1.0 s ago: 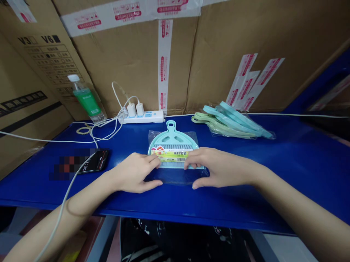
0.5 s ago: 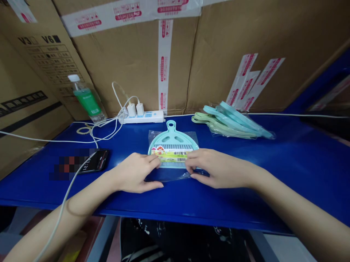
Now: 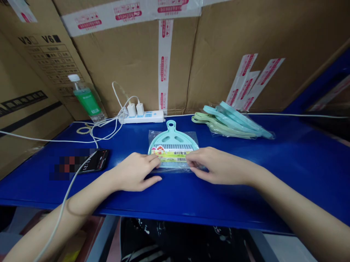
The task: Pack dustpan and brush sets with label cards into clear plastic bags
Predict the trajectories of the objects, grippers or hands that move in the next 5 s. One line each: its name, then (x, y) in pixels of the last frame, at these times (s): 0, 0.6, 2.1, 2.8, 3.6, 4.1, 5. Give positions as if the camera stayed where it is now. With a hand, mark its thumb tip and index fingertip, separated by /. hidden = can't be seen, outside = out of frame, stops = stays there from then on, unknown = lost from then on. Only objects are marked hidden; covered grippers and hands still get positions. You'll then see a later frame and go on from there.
left hand: (160, 177)/(156, 172) (158, 169)/(153, 172) (158, 164)/(155, 166) (160, 172)/(154, 178) (159, 172)/(156, 178) (159, 170)/(159, 176) (160, 166)/(158, 170)
right hand: (193, 168)/(200, 174) (192, 164)/(197, 170) (190, 163)/(196, 169) (192, 169)/(199, 176) (189, 176)/(192, 179) (188, 172)/(193, 179) (188, 169)/(192, 176)

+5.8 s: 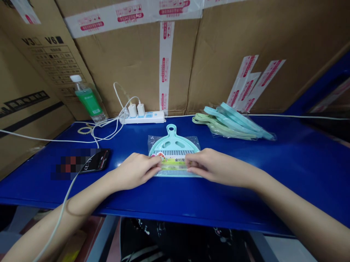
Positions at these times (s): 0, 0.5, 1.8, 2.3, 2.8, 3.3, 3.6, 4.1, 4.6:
left hand: (159, 167)/(156, 171) (160, 173)/(156, 178) (154, 165)/(155, 164) (154, 165)/(156, 169) (155, 173)/(158, 170) (152, 168)/(158, 171) (150, 169)/(162, 167) (156, 170)/(173, 169) (159, 168)/(173, 168)
right hand: (189, 168)/(192, 174) (191, 171)/(197, 176) (188, 170)/(185, 166) (194, 170)/(193, 165) (193, 171)/(193, 166) (199, 168)/(196, 167) (199, 166)/(195, 167) (198, 165)/(186, 167) (200, 168)/(177, 171)

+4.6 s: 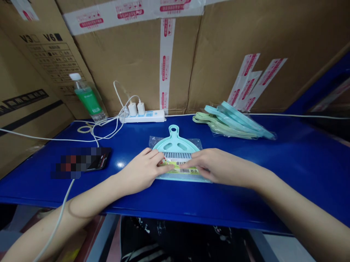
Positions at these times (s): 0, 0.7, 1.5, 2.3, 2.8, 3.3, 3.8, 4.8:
left hand: (159, 167)/(174, 167) (148, 165)/(161, 170) (137, 160)/(152, 170) (142, 161)/(151, 172) (147, 162)/(154, 169) (154, 166)/(159, 168) (154, 169)/(169, 167) (153, 169)/(168, 169)
right hand: (200, 167)/(177, 170) (210, 165)/(195, 173) (215, 161)/(201, 172) (213, 161)/(202, 173) (208, 162)/(201, 173) (207, 162)/(202, 174) (192, 165)/(183, 172) (183, 170)/(175, 175)

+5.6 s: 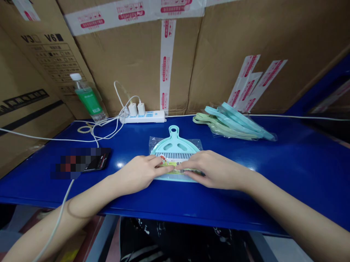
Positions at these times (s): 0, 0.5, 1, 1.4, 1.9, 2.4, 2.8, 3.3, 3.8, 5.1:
left hand: (155, 170)/(173, 169) (156, 171)/(171, 170) (156, 171)/(171, 170) (156, 171)/(170, 170) (154, 171)/(168, 171) (154, 172)/(164, 172) (155, 171)/(174, 169) stops
right hand: (187, 173)/(175, 173) (189, 171)/(177, 175) (191, 171)/(178, 174) (193, 169)/(178, 173) (195, 169)/(179, 173) (195, 168)/(180, 174) (191, 168)/(177, 172) stops

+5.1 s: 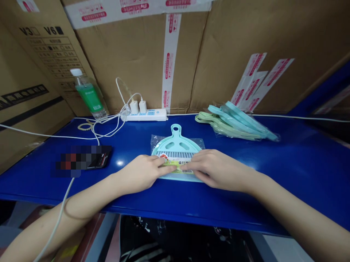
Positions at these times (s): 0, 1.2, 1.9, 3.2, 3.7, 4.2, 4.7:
left hand: (158, 171)/(174, 169) (159, 171)/(175, 169) (159, 171)/(174, 168) (155, 169)/(171, 170) (153, 167)/(164, 171) (143, 162)/(159, 169) (144, 161)/(153, 169)
right hand: (193, 169)/(179, 174) (193, 170)/(179, 174) (193, 170)/(179, 175) (197, 168)/(180, 173) (204, 166)/(186, 171) (218, 166)/(201, 172) (215, 161)/(207, 174)

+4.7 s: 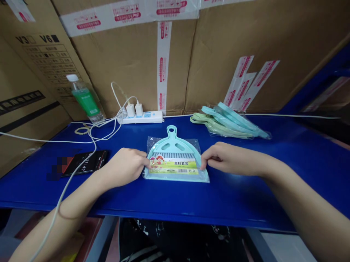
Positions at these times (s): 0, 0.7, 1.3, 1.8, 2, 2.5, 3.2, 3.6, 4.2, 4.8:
left hand: (140, 163)/(150, 170) (143, 157)/(146, 160) (150, 159)/(151, 157) (147, 160)/(152, 157) (148, 160)/(151, 157) (149, 159)/(151, 156) (152, 157)/(151, 156) (151, 161)/(154, 153) stops
right hand: (209, 161)/(201, 173) (194, 153)/(200, 155) (191, 163)/(199, 154) (193, 161)/(199, 155) (193, 158)/(200, 155) (193, 155)/(202, 155) (193, 155)/(202, 155) (192, 156)/(202, 155) (191, 168)/(199, 158) (193, 167)/(199, 158)

